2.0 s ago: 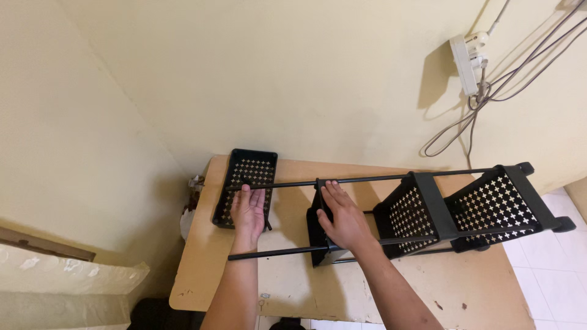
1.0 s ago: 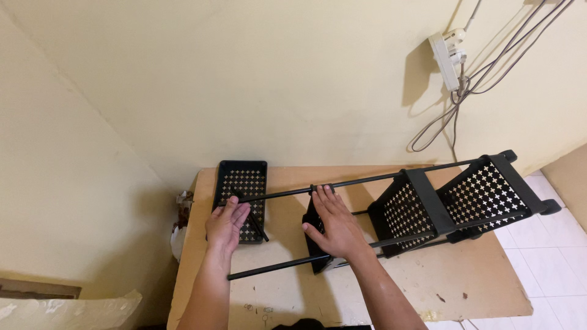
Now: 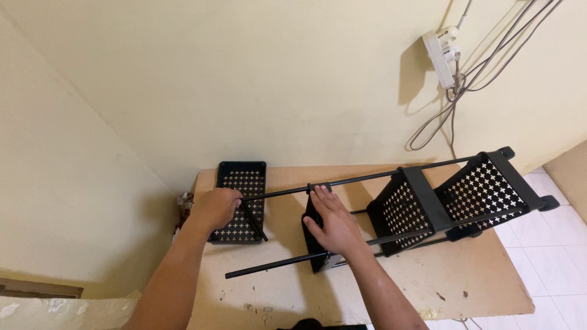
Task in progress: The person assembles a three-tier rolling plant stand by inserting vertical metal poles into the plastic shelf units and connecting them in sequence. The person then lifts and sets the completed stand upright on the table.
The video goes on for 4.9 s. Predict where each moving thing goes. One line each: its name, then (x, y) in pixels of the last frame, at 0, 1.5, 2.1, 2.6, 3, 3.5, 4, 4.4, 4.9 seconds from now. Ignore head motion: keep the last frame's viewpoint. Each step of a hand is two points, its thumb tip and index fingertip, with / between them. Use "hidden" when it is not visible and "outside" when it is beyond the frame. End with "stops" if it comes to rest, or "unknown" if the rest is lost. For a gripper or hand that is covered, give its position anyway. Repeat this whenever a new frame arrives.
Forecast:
left hand: (237, 200)/(238, 201) (244, 201)/(245, 196) (249, 199)/(250, 198) (250, 200)/(251, 197) (257, 198)/(258, 192) (261, 198)/(261, 197) (262, 199)/(262, 193) (262, 200)/(264, 197) (265, 204)/(268, 191)

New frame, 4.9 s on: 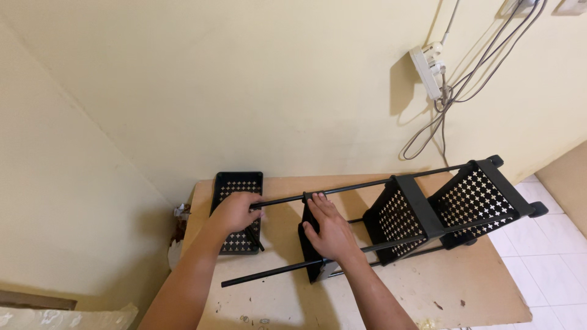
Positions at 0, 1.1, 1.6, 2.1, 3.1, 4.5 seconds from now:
left hand: (263, 212)/(265, 199) (242, 207)/(245, 200) (243, 210)/(246, 205) (234, 210)/(238, 203) (239, 210)/(239, 205) (246, 210)/(248, 203)

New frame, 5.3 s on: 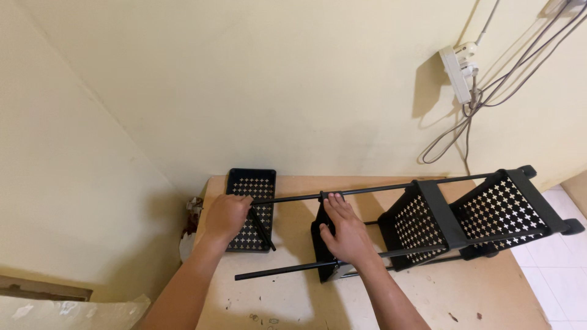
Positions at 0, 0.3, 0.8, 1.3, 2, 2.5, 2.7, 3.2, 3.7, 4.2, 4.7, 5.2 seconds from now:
black three-tier rolling stand: (433, 220) (434, 221) (435, 218) (435, 218) (436, 222) (436, 222) (436, 222) (441, 221) (472, 239) (468, 250) (451, 232) (444, 223)
black metal pole: (277, 200) (278, 201) (280, 200) (279, 202) (279, 202) (279, 202) (279, 202) (272, 199) (306, 189) (304, 212) (308, 207) (303, 205)
left hand: (250, 207)/(249, 203) (224, 168)/(239, 167) (229, 171)/(252, 172) (241, 169)/(265, 172) (208, 177)/(226, 175) (239, 255)/(242, 249) (287, 273)/(288, 267) (338, 277)/(331, 272) (348, 267)/(341, 258) (353, 287)/(338, 260) (349, 257)/(334, 237) (350, 246)/(337, 228)
right hand: (323, 225)/(328, 201) (325, 225)/(328, 201) (345, 204)/(354, 184) (332, 208)/(329, 186) (349, 222)/(358, 194) (468, 249)/(474, 241) (461, 267)/(474, 256) (417, 253)/(431, 247) (445, 258)/(464, 255) (438, 231)/(455, 231) (433, 220)/(447, 216) (458, 271)/(475, 268)

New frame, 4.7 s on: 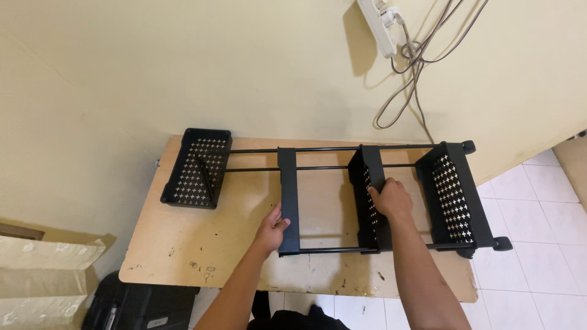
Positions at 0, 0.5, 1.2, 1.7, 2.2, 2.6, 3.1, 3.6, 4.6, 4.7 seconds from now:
black three-tier rolling stand: (371, 198) (365, 189) (379, 190) (395, 206) (407, 219) (412, 216) (404, 185) (389, 183) (342, 156) (336, 153)
black metal pole: (249, 170) (251, 168) (258, 169) (267, 186) (262, 218) (258, 230) (257, 225) (248, 221) (245, 214) (245, 214)
left hand: (288, 220)/(279, 202) (290, 210)/(283, 193) (297, 239)/(293, 230) (298, 235)/(294, 224) (295, 246)/(295, 232) (292, 236)/(285, 213) (294, 205)/(284, 187) (289, 194)/(284, 176) (228, 199)/(224, 199) (228, 200)/(222, 203)
right hand: (370, 190)/(387, 187) (387, 241)/(405, 239) (371, 240)/(392, 234) (385, 245)/(406, 245) (398, 233)/(420, 234) (397, 200)/(420, 202) (392, 183)/(413, 160) (386, 174)/(403, 158) (276, 167)/(295, 146) (275, 165)/(296, 145)

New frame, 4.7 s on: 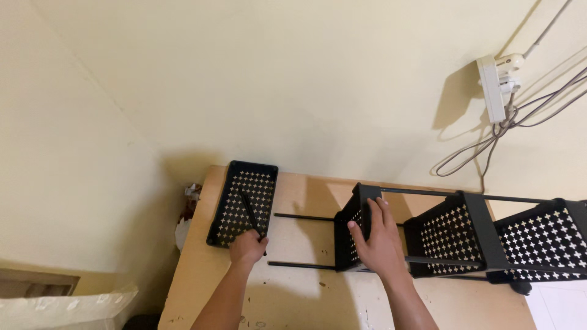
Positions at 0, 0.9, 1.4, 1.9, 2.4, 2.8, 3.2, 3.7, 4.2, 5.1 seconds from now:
black metal pole: (253, 218) (229, 240) (277, 229) (301, 254) (308, 251) (307, 248) (306, 248) (303, 251) (304, 252) (303, 247)
left hand: (266, 240)/(258, 242) (233, 244)/(229, 245) (238, 245)/(240, 237) (259, 253)/(261, 247) (265, 250)/(267, 244) (265, 247)/(268, 241) (266, 247)/(268, 242) (266, 254)/(267, 248) (267, 254)/(269, 250) (269, 247)/(268, 236)
right hand: (351, 222)/(372, 199) (368, 216)/(378, 200) stops

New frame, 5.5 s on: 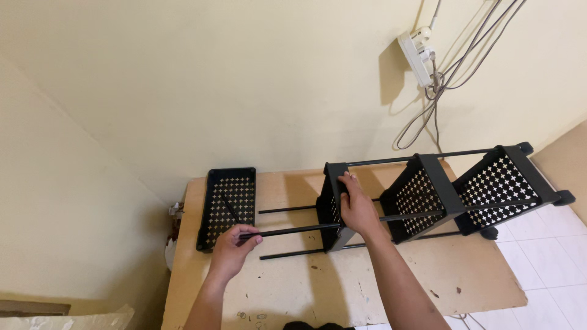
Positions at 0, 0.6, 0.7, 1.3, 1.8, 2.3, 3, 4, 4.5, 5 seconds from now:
left hand: (261, 238)/(257, 232) (256, 240)/(263, 229) (254, 240)/(261, 228) (249, 242)/(260, 232) (254, 242)/(261, 235) (257, 241)/(261, 233) (255, 240)/(261, 236) (262, 241)/(269, 231) stops

